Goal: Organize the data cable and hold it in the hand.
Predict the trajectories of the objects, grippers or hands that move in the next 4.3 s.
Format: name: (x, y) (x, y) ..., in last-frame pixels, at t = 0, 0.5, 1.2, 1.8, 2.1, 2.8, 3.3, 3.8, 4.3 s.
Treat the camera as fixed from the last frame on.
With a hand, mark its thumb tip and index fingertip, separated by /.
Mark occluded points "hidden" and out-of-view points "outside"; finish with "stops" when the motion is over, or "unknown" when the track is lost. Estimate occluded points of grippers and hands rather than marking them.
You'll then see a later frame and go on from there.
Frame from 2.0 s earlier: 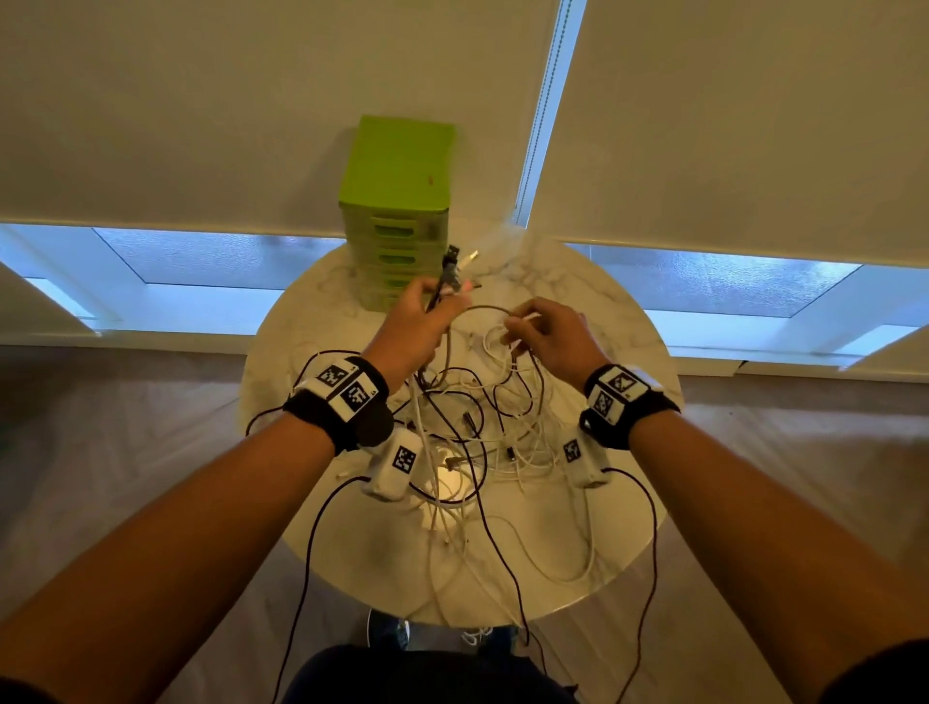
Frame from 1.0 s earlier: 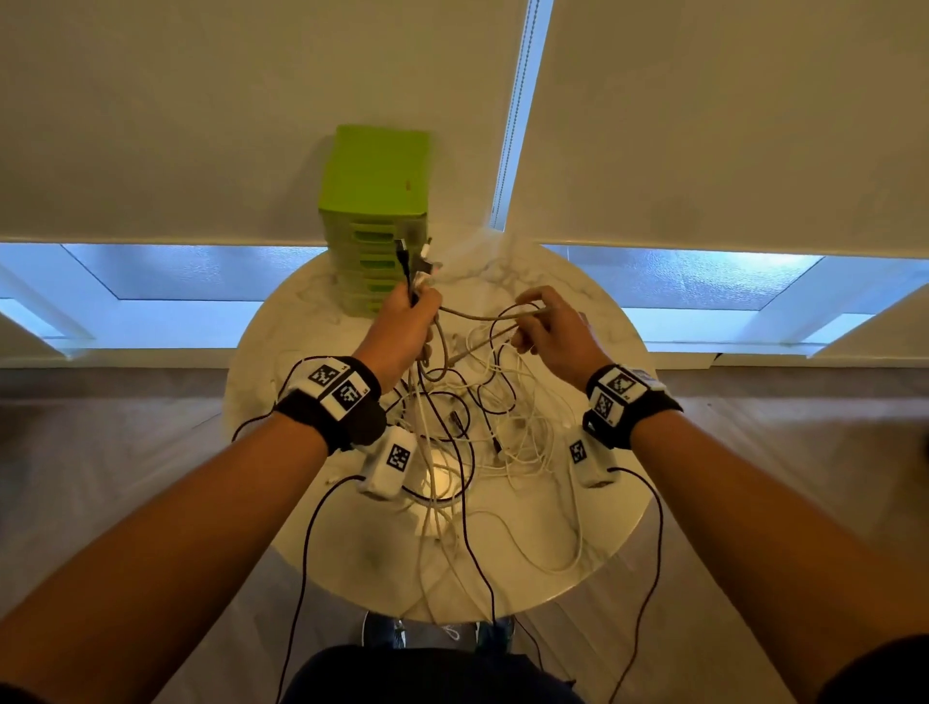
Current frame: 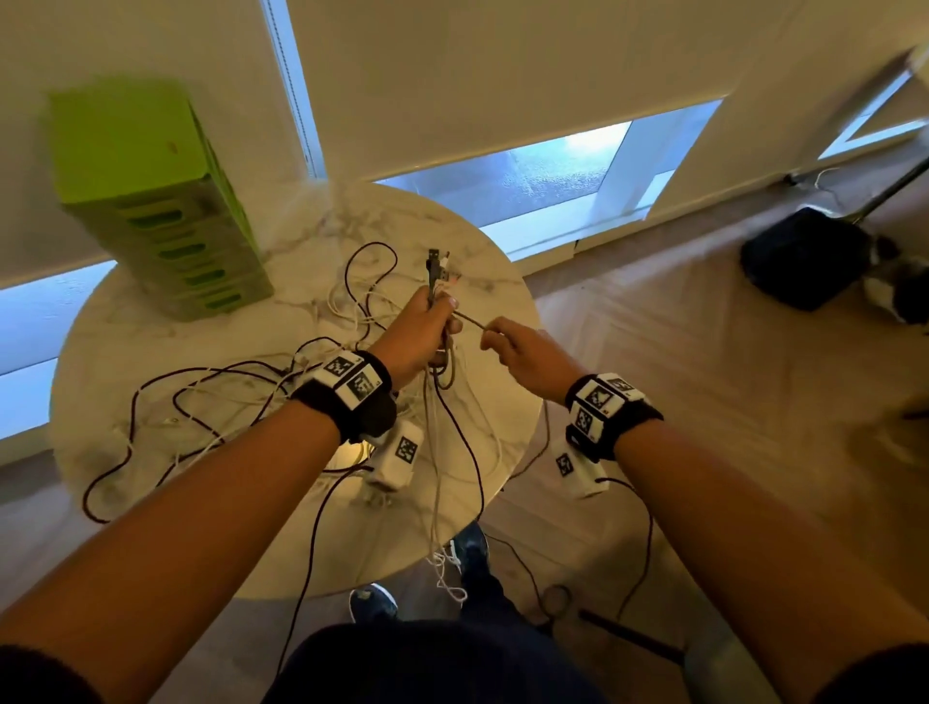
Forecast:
bundle of data cables: (438, 319) (410, 312) (362, 293) (245, 283) (219, 309) (212, 349) (232, 314) (245, 297) (235, 291)
white data cable: hidden hidden hidden hidden hidden (317, 316) (254, 245) (277, 233) (253, 263)
left hand: (450, 298)/(458, 301) (424, 275)/(435, 261) (361, 245)/(352, 266) (212, 218)/(203, 231) (223, 278)/(206, 273) (205, 313)/(198, 311) (239, 269)/(247, 280) (250, 252)/(266, 265) (237, 238)/(252, 258)
right hand: (489, 331)/(487, 347) (429, 369)/(421, 351) (386, 395)/(369, 351) (325, 414)/(326, 384) (327, 397)/(321, 400) (299, 360)/(314, 353) (258, 231)/(262, 235) (278, 225)/(273, 237) (258, 263)/(264, 280)

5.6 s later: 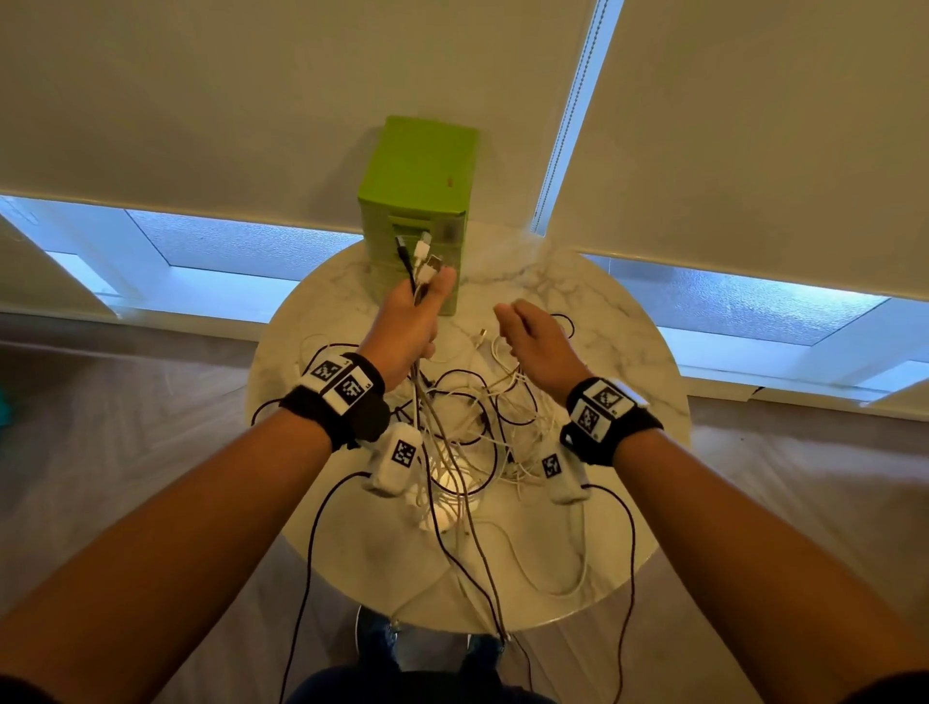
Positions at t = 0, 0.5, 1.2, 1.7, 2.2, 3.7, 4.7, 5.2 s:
bundle of data cables: (417, 327) (428, 347) (376, 301) (412, 323) (394, 307) (400, 308) (409, 335) (405, 330)
white data cable: (479, 308) (485, 307) (451, 334) (460, 324) (469, 328) (449, 337) (461, 330) (464, 335)
left hand: (447, 269)/(446, 289) (479, 319)/(477, 324) (381, 251)/(383, 259) (470, 285)/(465, 287) (421, 287)/(402, 274) (414, 249)/(420, 268) (450, 305)/(455, 321) (444, 308)/(429, 333)
right hand: (500, 306)/(504, 333) (492, 298)/(504, 315) (502, 367)/(493, 386) (462, 326)/(456, 341) (517, 346)/(515, 353) (466, 370)/(458, 366) (469, 327)/(459, 334) (491, 344)/(475, 344)

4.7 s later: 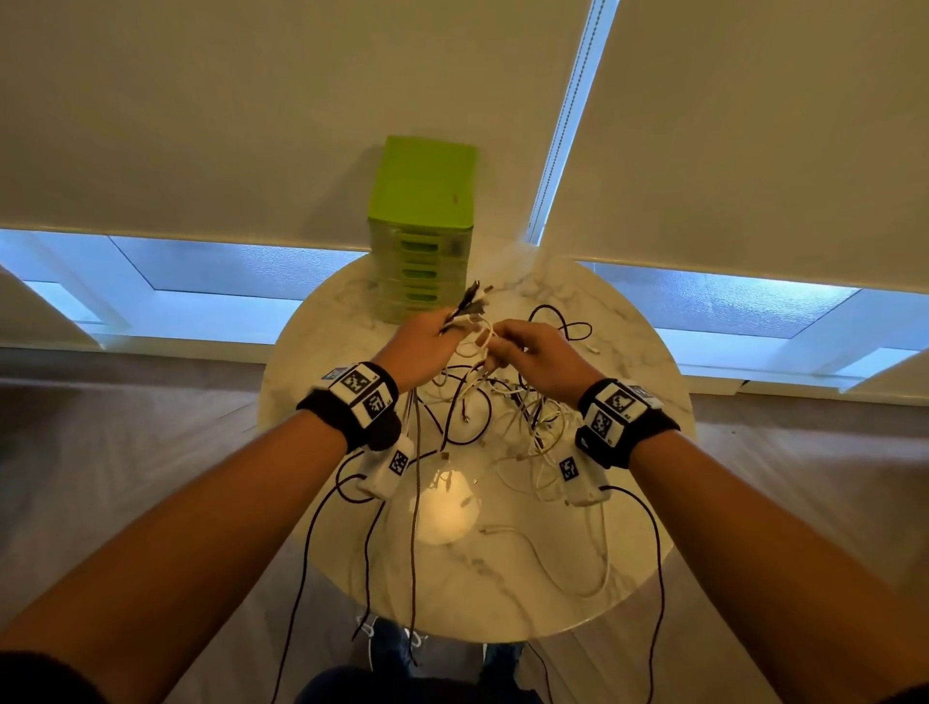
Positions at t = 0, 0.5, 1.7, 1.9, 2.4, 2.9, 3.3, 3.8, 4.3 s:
bundle of data cables: (433, 348) (429, 344) (406, 312) (458, 326) (630, 420) (684, 444) (692, 435) (707, 435) (689, 407)
white data cable: (483, 341) (483, 346) (480, 310) (529, 333) (715, 430) (748, 451) (779, 455) (739, 460) (749, 618)
left hand: (471, 318)/(477, 333) (467, 321)/(452, 346) (439, 268)/(441, 286) (505, 287)/(501, 314) (696, 400)/(677, 423) (745, 410)/(732, 430) (750, 415)/(738, 418) (762, 418)/(762, 418) (730, 364)/(730, 390)
right hand: (491, 338)/(481, 345) (507, 353)/(491, 354) (488, 323)/(489, 338) (539, 352)/(534, 359) (721, 424)/(708, 438) (700, 516)/(704, 463) (769, 495)/(774, 513) (726, 467)/(716, 463) (725, 543)/(726, 492)

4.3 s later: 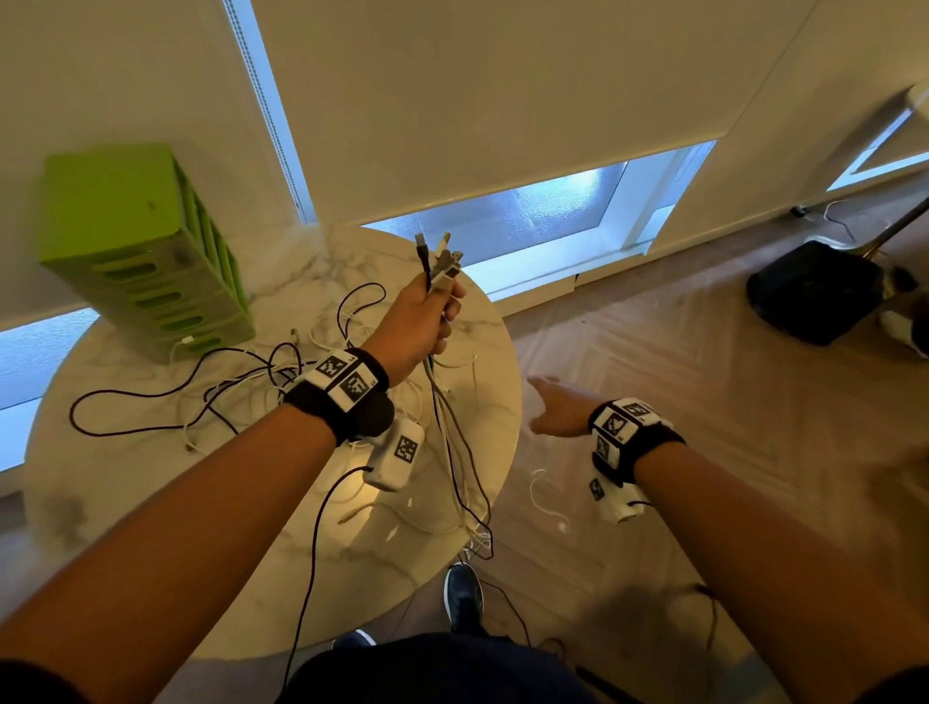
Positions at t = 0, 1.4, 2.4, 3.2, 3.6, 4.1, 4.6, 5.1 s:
bundle of data cables: (433, 327) (376, 313) (302, 318) (298, 353) (308, 372) (320, 359) (285, 345) (226, 346)
white data cable: hidden hidden hidden (425, 410) (420, 422) (400, 325) (302, 315) (246, 345)
left hand: (446, 274)/(458, 296) (384, 254)/(377, 266) (265, 234)/(274, 254) (290, 307)/(300, 300) (302, 327)/(306, 326) (328, 335)/(320, 324) (283, 287)/(293, 306) (210, 278)/(226, 298)
right hand: (531, 425)/(525, 381) (384, 325)/(385, 348) (465, 384)/(481, 385) (422, 416)/(426, 418) (416, 423)/(428, 418) (402, 331)/(410, 336) (296, 317)/(311, 322) (250, 353)/(261, 380)

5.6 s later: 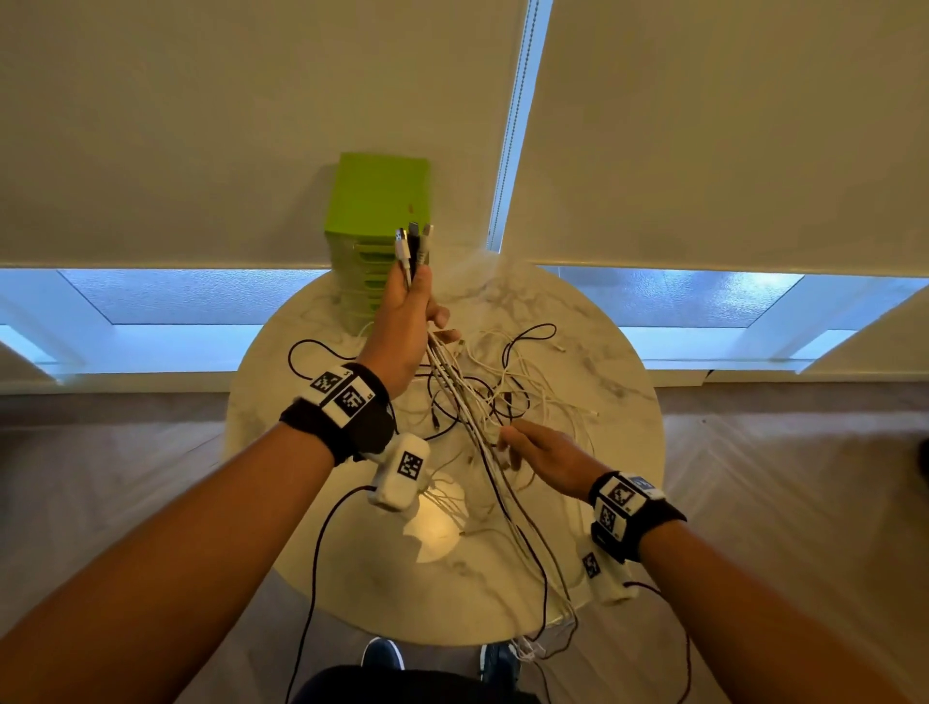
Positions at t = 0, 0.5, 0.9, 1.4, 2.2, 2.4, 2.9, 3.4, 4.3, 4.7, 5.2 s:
bundle of data cables: (427, 327) (438, 332) (448, 349) (413, 320) (448, 355) (443, 356) (438, 328) (457, 350) (628, 449) (633, 443) (629, 424)
white data cable: (491, 428) (506, 351) (497, 317) (476, 354) (507, 332) (506, 342) (496, 357) (556, 373) (701, 478) (654, 520) (714, 466)
left hand: (424, 269)/(430, 249) (465, 280)/(455, 296) (489, 314)/(477, 330) (411, 265)/(431, 272) (490, 313)/(478, 338) (496, 320)/(484, 333) (451, 280)/(451, 295) (495, 305)/(483, 319) (681, 424)/(668, 437) (674, 406)/(672, 423) (683, 382)/(671, 387)
right hand: (505, 428)/(503, 455) (518, 337)/(521, 368) (503, 314)/(500, 345) (512, 425)/(509, 440) (509, 329)/(515, 333) (509, 341)/(515, 346) (496, 449)/(498, 458) (564, 397)/(554, 406) (708, 494)/(689, 495) (637, 532)/(630, 481) (722, 474)/(707, 483)

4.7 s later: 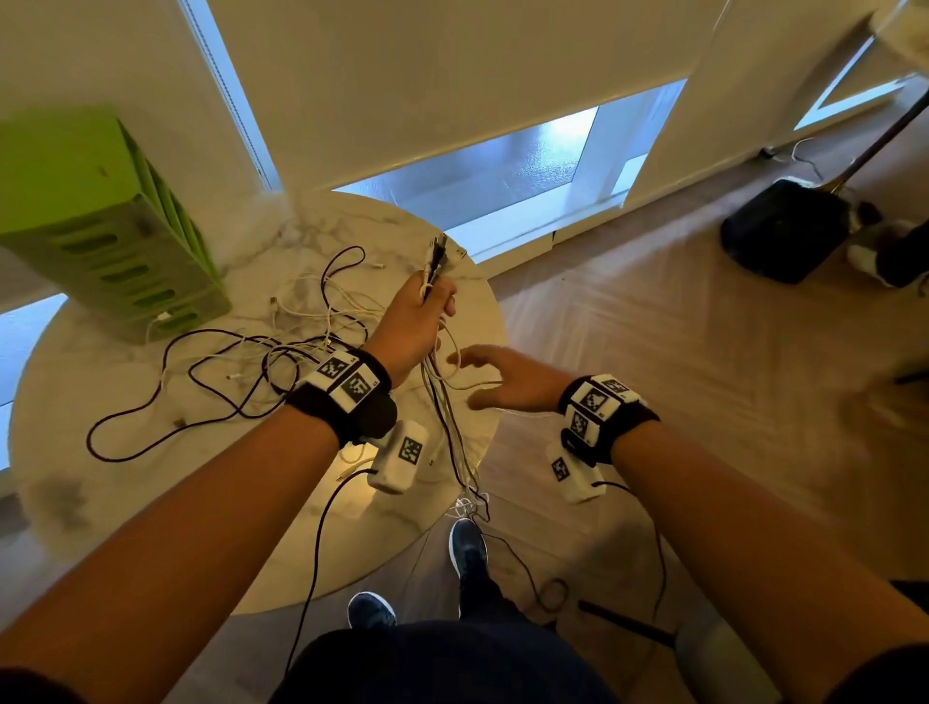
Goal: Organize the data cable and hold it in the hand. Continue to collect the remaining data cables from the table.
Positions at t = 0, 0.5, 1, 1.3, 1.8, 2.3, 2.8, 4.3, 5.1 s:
bundle of data cables: (425, 327) (416, 311) (429, 298) (414, 307) (344, 310) (375, 316) (360, 311) (235, 354) (216, 372)
white data cable: (467, 385) (504, 315) hidden hidden hidden hidden hidden hidden hidden
left hand: (445, 276)/(451, 293) (440, 251)/(441, 260) (441, 232)/(448, 251) (419, 256)/(401, 264) (326, 244)/(300, 245) (357, 238)/(328, 241) (355, 229)/(340, 260) (195, 307)/(211, 322) (192, 323)/(204, 342)
right hand: (467, 402)/(452, 361) (517, 319)/(512, 331) (453, 402)/(442, 322) (458, 350)/(474, 365) (441, 456)/(459, 454) (517, 498)/(531, 493) (378, 376)/(397, 393) (273, 337)/(293, 341) (266, 341)/(272, 336)

